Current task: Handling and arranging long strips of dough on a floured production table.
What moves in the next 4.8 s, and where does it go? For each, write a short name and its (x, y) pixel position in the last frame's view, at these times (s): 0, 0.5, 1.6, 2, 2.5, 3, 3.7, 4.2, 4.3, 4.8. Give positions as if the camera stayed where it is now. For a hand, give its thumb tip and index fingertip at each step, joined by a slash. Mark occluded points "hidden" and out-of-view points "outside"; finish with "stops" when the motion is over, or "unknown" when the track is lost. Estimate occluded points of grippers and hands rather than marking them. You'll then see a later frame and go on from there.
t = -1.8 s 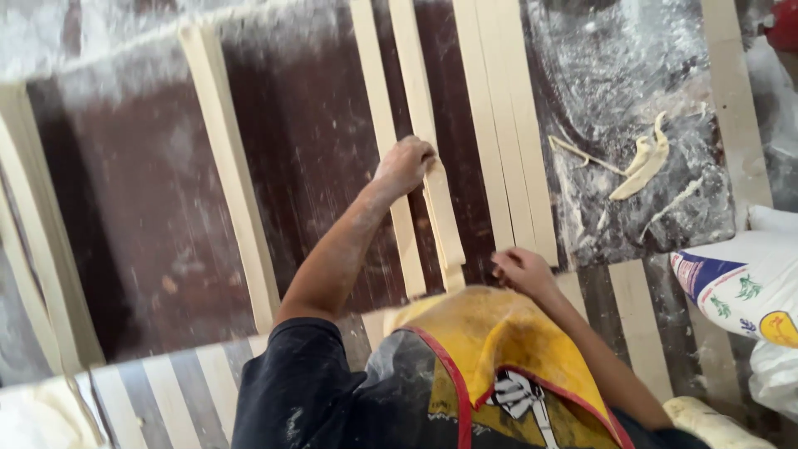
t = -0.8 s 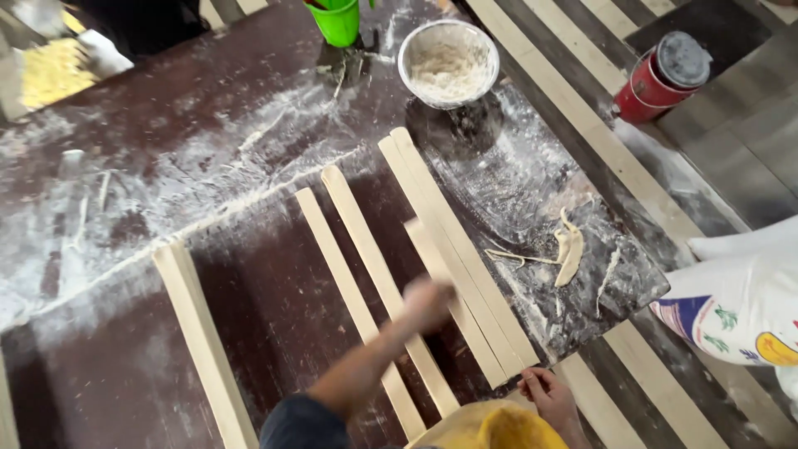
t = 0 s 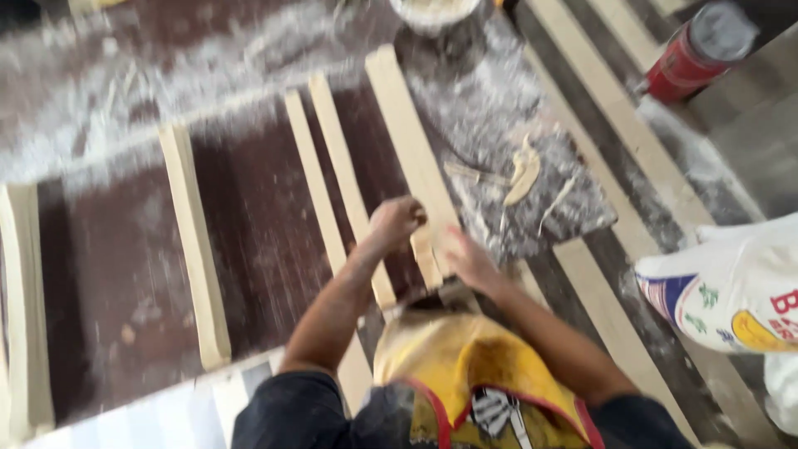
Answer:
long dough strip: (424, 249) (373, 266) (363, 207) (363, 207) (363, 207) (363, 207) hidden hidden hidden hidden
long dough strip: (407, 160) (407, 160) (407, 160) (410, 171) (441, 246) (380, 282) (326, 283) (332, 190) stops
long dough strip: (423, 155) (423, 155) (423, 155) (423, 155) (423, 155) (423, 155) (423, 155) (423, 155) (423, 155) (410, 181)
left hand: (423, 218)/(420, 211) (350, 225)/(352, 219) (383, 79)/(379, 62) (392, 107)/(392, 108) (437, 211)/(433, 208) (359, 253)/(359, 246) (314, 248)/(315, 243) (324, 105)/(323, 94) (344, 94)/(341, 81) (384, 96)/(383, 93)
right hand: (445, 254)/(448, 230) (379, 303)/(386, 308) (388, 263)/(395, 270) (389, 258)/(399, 263) (425, 297)/(425, 298) (396, 314)/(393, 298) (349, 299)/(360, 308) (371, 260)/(376, 264) (372, 255)/(377, 258) (367, 243)/(372, 247)

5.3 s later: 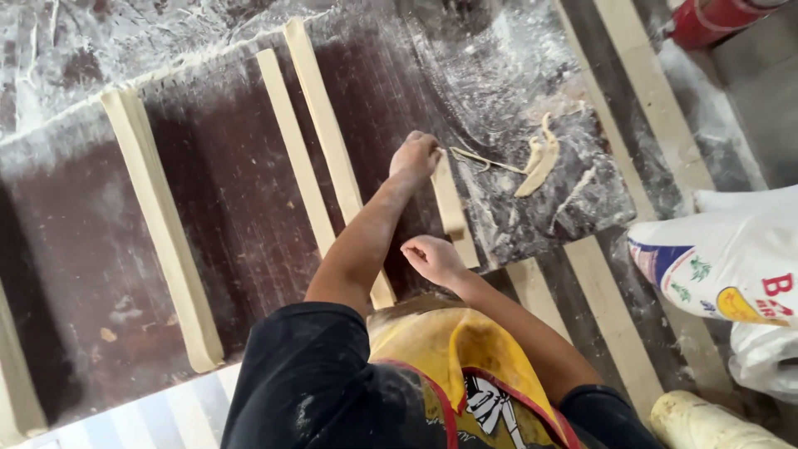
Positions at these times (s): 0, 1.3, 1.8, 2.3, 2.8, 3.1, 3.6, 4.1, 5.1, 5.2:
long dough strip: (450, 206) (384, 244) (370, 171) (375, 176) (375, 176) (375, 176) (375, 176) hidden hidden hidden
long dough strip: (307, 177) (307, 177) (307, 177) (363, 211) (382, 259) (384, 250) (362, 258) (365, 238) (342, 168) (336, 201)
left hand: (439, 150)/(438, 146) (349, 216)/(348, 211) (312, 41)/(306, 25) (274, 60)/(271, 61) (337, 230)/(340, 228) (355, 225)/(354, 219) (344, 307)/(344, 297) (320, 232)/(320, 227) (289, 27)/(258, 12) (310, 92)/(268, 72)
right hand: (407, 250)/(407, 248) (382, 312)/(408, 317) (415, 222)/(422, 225) (414, 217)/(420, 221) (423, 219)/(431, 221) (409, 250)/(413, 245) (364, 331)/(356, 312) (366, 313)/(378, 324) (395, 231)/(401, 233) (390, 229)/(397, 231)

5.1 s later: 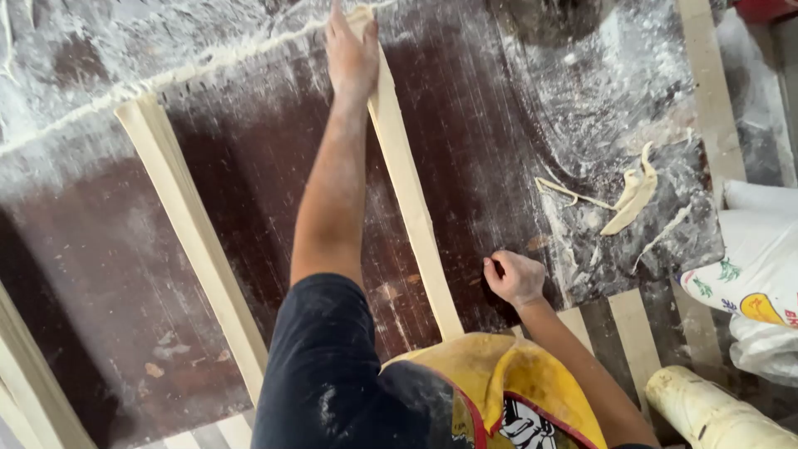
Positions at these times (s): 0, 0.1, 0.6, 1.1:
long dough strip: (407, 181) (404, 217) stops
left hand: (375, 30)/(337, 10) (398, 106)/(352, 82) (447, 350)/(409, 323) (432, 331)/(416, 308)
right hand: (488, 258)/(495, 260) (484, 256)/(491, 258) (467, 285)/(469, 282) (438, 341)/(434, 299)

